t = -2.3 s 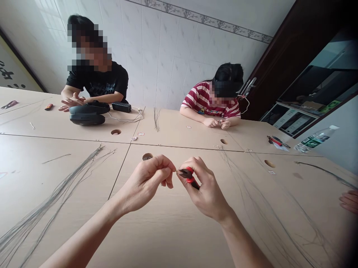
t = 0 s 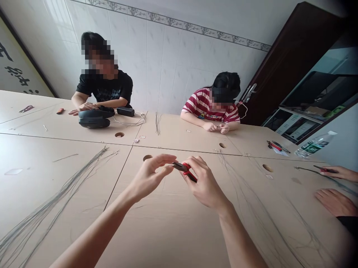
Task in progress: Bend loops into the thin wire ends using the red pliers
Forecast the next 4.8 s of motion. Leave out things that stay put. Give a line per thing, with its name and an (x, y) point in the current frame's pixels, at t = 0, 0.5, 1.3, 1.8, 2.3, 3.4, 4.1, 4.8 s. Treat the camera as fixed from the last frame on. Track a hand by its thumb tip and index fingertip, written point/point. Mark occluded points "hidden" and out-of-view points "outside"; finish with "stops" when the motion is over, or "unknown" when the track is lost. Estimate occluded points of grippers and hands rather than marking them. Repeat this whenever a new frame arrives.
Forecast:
red and black pliers: (185, 170) (187, 161) (179, 153) (183, 153) (183, 154) (186, 147) (176, 155) (186, 151)
thin metal wire: (147, 205) (175, 156) (159, 167) (167, 146) (149, 162) (170, 155) (156, 143) (176, 145)
left hand: (175, 166)/(178, 160) (179, 156)/(181, 162) (164, 144)/(174, 151) (157, 142)/(149, 160) (116, 123)/(130, 117) (167, 162)/(162, 202) (134, 117)/(154, 117) (173, 138)/(170, 157)
right hand: (184, 172)/(183, 174) (184, 162)/(186, 166) (177, 155)/(177, 156) (179, 153)/(179, 154) (179, 155)/(177, 154) (181, 146)/(181, 148) (173, 156)/(171, 156) (182, 148)/(181, 151)

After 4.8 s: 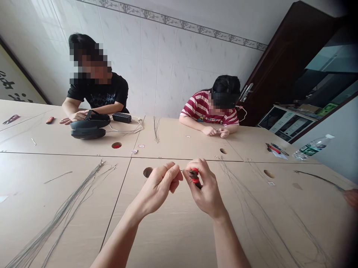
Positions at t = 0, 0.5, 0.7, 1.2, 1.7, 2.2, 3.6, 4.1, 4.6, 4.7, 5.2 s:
red and black pliers: (194, 177) (194, 178) (193, 178) (192, 178) (195, 178) (192, 181) (191, 179) (192, 179) (191, 173) (188, 170) (178, 172)
thin metal wire: (182, 170) (184, 176) (184, 176) (181, 175) (185, 183) (173, 172) (179, 174) (180, 174) (176, 169) (171, 166) (168, 160)
left hand: (179, 164)/(177, 185) (184, 180)/(176, 197) (183, 177)/(180, 185) (181, 180)/(176, 192) (190, 190)/(181, 213) (138, 150)/(147, 158) (174, 174)/(173, 180) (172, 174)/(172, 180) (169, 170)/(170, 176) (167, 167)/(166, 173) (167, 164)/(166, 172)
right hand: (188, 173)/(188, 178) (188, 176)/(188, 179) (188, 175)/(187, 178) (189, 176)/(187, 180) (191, 177)/(187, 178) (190, 179)/(186, 181) (185, 176)/(184, 180) (185, 176)/(184, 179) (184, 172)/(183, 173) (186, 173)/(184, 172) (181, 180)/(178, 175)

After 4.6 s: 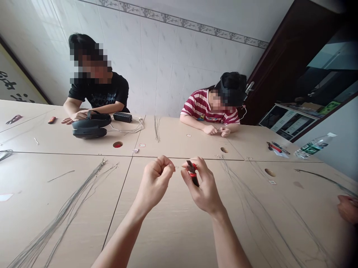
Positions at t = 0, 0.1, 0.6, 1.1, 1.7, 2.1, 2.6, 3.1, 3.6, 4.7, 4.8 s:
red and black pliers: (192, 171) (189, 168) (179, 170) (184, 169) (180, 169) (180, 170) (181, 169) (181, 170) (182, 171) (176, 170) (177, 171)
thin metal wire: (177, 167) (172, 165) (169, 159) (173, 159) (173, 159) (172, 160) (175, 162) (176, 166) (175, 166) (168, 160) (167, 161)
left hand: (170, 168)/(171, 175) (168, 165)/(168, 172) (168, 163)/(167, 171) (168, 166)/(167, 170) (170, 166)/(171, 172) (170, 167)/(171, 171) (172, 167)/(173, 172) (174, 168)/(161, 179) (172, 169)/(158, 180) (167, 165)/(166, 170) (166, 165)/(167, 170)
right hand: (185, 171)/(184, 171) (187, 172)/(185, 170) (182, 178)/(179, 174) (184, 180)/(183, 174) (182, 183)/(181, 177) (180, 176)/(181, 180) (180, 174)/(183, 180) (179, 172)/(183, 180) (180, 174)/(182, 180) (173, 173)/(179, 180) (171, 175)/(177, 181)

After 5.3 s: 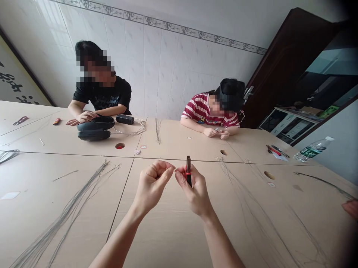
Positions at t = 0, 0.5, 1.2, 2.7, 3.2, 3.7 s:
red and black pliers: (189, 171) (193, 173) (192, 176) (203, 172) (215, 168) (213, 181)
thin metal wire: (175, 169) (179, 171) (179, 173) (158, 202) (170, 207) (159, 255)
left hand: (173, 167)/(172, 175) (175, 171)/(175, 177) (176, 174)/(175, 179) unknown
right hand: (176, 171)/(177, 176) (182, 172)/(184, 180) (182, 174)/(186, 182) (192, 174)/(194, 181) (205, 168)/(205, 173) (202, 186)/(206, 192)

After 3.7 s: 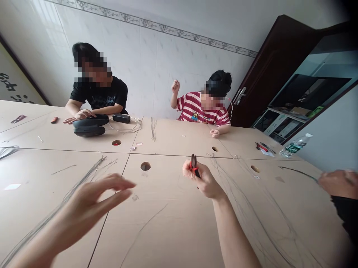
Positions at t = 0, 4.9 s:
thin metal wire: (147, 223) (230, 188)
left hand: (127, 193)/(132, 188) (207, 157)/(206, 153)
right hand: (185, 170)/(189, 176) (303, 176)/(298, 178)

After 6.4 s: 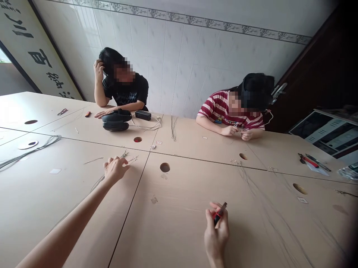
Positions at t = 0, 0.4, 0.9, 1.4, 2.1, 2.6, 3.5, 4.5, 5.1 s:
red and black pliers: (219, 214) (222, 215) (223, 214) (217, 209) (198, 187) (197, 187) (198, 179) (210, 184) (212, 186)
thin metal wire: hidden hidden hidden hidden hidden (137, 158) (185, 178) (197, 182) (199, 185)
left hand: (129, 165)/(127, 166) (130, 170)/(130, 174) (133, 168)/(133, 172) (132, 160)/(131, 164) (135, 162)/(134, 165) (143, 164)/(139, 160) (189, 174)/(182, 184) (198, 180)/(190, 190) (201, 187)/(196, 194)
right hand: (210, 208)/(212, 205) (212, 210)/(214, 207) (212, 209)/(214, 207) (207, 205)/(209, 203) (192, 187)/(191, 185) (191, 187)/(191, 185) (189, 176)/(188, 182) (200, 179)/(200, 188) (200, 181)/(202, 191)

